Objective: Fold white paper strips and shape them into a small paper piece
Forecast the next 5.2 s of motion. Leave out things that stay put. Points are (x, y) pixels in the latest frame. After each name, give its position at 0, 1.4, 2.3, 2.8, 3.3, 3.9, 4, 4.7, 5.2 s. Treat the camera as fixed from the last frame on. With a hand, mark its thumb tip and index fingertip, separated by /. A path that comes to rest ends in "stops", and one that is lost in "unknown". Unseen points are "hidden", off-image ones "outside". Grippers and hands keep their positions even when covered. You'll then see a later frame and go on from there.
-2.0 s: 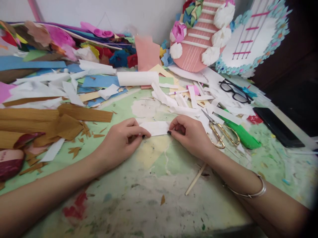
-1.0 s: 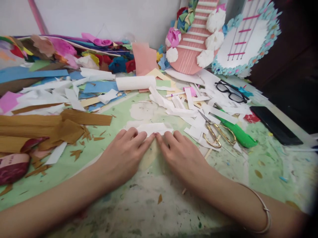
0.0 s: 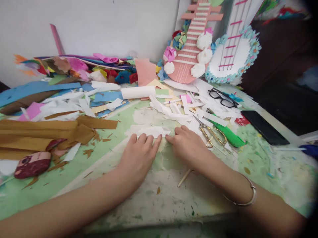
left hand: (149, 148)/(161, 137) (156, 153)/(159, 137) (145, 139)/(140, 146) (136, 133)/(138, 133) (137, 134)/(141, 135) (139, 134)/(141, 136) (139, 134)/(141, 136) (138, 133)/(138, 136) (138, 134)/(137, 136)
right hand: (172, 139)/(169, 142) (143, 132)/(140, 131) (167, 129)/(161, 127) (165, 132)/(159, 130) (166, 133)/(162, 132) (166, 133)/(163, 133) stops

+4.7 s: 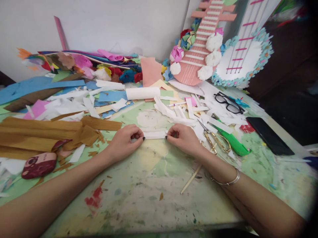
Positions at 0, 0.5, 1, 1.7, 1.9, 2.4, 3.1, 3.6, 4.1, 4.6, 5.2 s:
left hand: (143, 137)/(142, 140) (142, 138)/(141, 140) (143, 138)/(150, 139) (148, 145)/(155, 138) (146, 144)/(150, 140) (142, 146)/(149, 143) (134, 153)/(148, 143) (150, 155)/(155, 142) (144, 148)/(152, 141) (142, 129)/(146, 128) (145, 135)/(149, 135)
right hand: (170, 137)/(169, 138) (170, 138)/(169, 138) (170, 138)/(163, 138) (166, 145)/(164, 145) (165, 143)/(166, 146) (175, 141)/(163, 137) (170, 139)/(168, 138) (172, 141)/(168, 137) (180, 129)/(172, 124) (169, 131)/(164, 129) (172, 134)/(164, 135)

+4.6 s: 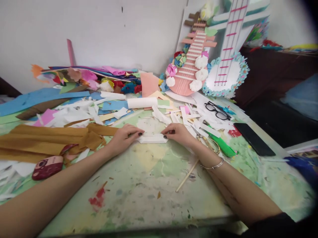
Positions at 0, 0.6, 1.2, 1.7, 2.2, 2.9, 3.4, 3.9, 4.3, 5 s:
wide white paper strip: (153, 139) (154, 139) (153, 139) (154, 138) (153, 137) (154, 137) (154, 137) (151, 134) stops
left hand: (141, 134)/(145, 134) (144, 139)/(148, 139) (145, 141)/(150, 141) (144, 142)/(150, 140) (143, 136)/(144, 136) (144, 137)/(145, 136) (145, 138)/(145, 138) (145, 135)/(143, 131) (142, 134)/(139, 134) (141, 133)/(136, 131)
right hand: (166, 136)/(161, 134) (168, 138)/(161, 139) (163, 142)/(159, 143) (164, 138)/(161, 141) (166, 138)/(163, 138) (165, 137)/(161, 134) (164, 140)/(162, 138) (163, 136)/(164, 136) (165, 135)/(164, 134) (165, 133)/(165, 132)

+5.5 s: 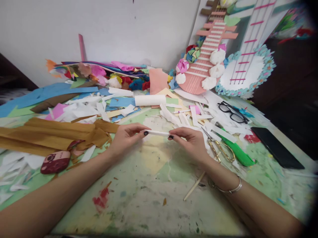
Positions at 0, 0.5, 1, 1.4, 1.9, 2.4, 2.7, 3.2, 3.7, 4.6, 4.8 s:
wide white paper strip: (158, 133) (154, 134) (156, 134) (156, 142) (155, 146) (150, 147) (147, 144) (143, 141) (141, 138) (136, 135) (136, 135)
narrow white paper strip: hidden hidden hidden (186, 128) (184, 130) (167, 145) (164, 146) (160, 142) stops
left hand: (149, 132)/(150, 131) (150, 131)/(150, 127) (156, 132)/(156, 129) (155, 137)/(158, 134) (154, 138)/(157, 137) (164, 148)/(159, 144) (163, 144)/(154, 147) (159, 139)/(152, 142) (157, 138)/(156, 133) (151, 133)/(147, 135) (151, 132)/(146, 134)
right hand: (172, 135)/(169, 134) (168, 141)/(166, 140) (183, 128)/(179, 126) (189, 130)/(187, 128) (189, 127)/(187, 125) (168, 142)/(170, 139) (169, 143)/(167, 142) (169, 145)/(165, 143) (172, 144)/(166, 138) (169, 147)/(160, 145) (170, 145)/(162, 145)

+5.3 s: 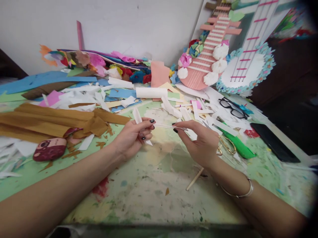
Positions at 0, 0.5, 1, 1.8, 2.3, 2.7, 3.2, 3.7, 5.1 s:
wide white paper strip: (140, 122) (144, 128) (152, 131) (155, 133) (155, 134) (150, 140) (146, 137) (151, 133) (161, 147)
narrow white paper strip: (167, 127) (169, 121) (156, 127) hidden hidden hidden hidden hidden hidden
left hand: (156, 122)/(152, 122) (148, 113)/(154, 118) (155, 125)/(159, 125) (159, 124)/(161, 127) (158, 124)/(161, 128) (153, 121)/(151, 129) (150, 116)/(145, 130) (150, 118)/(151, 124) (173, 158)/(163, 157)
right hand: (180, 129)/(173, 128) (180, 127)/(177, 128) (164, 140)/(165, 143) (162, 142)/(161, 145) (162, 143)/(159, 143) (160, 143)/(160, 143) (153, 153)/(155, 152) (165, 141)/(160, 142) (169, 145)/(163, 144)

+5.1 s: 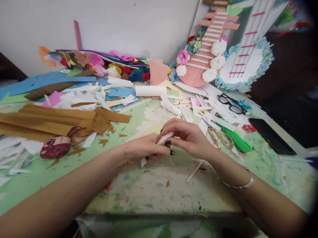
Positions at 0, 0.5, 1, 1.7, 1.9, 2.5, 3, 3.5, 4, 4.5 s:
wide white paper strip: (160, 142) (162, 139) (165, 121) (162, 130) stops
left hand: (172, 152)/(163, 151) (170, 146)/(171, 146) (160, 124)/(160, 119) (154, 131)/(155, 133) (154, 129)/(159, 126) (153, 131)/(154, 133) (155, 131)/(156, 131) (155, 131)/(153, 133) (155, 131)/(157, 127) (156, 132)/(158, 132)
right hand: (168, 140)/(163, 139) (167, 138)/(167, 137) (178, 122)/(176, 120) (176, 132)/(172, 133) (176, 132)/(172, 132) (173, 132)/(168, 133) (171, 133)/(164, 133) (170, 133)/(163, 134) (171, 132)/(167, 132) (169, 131)/(164, 131)

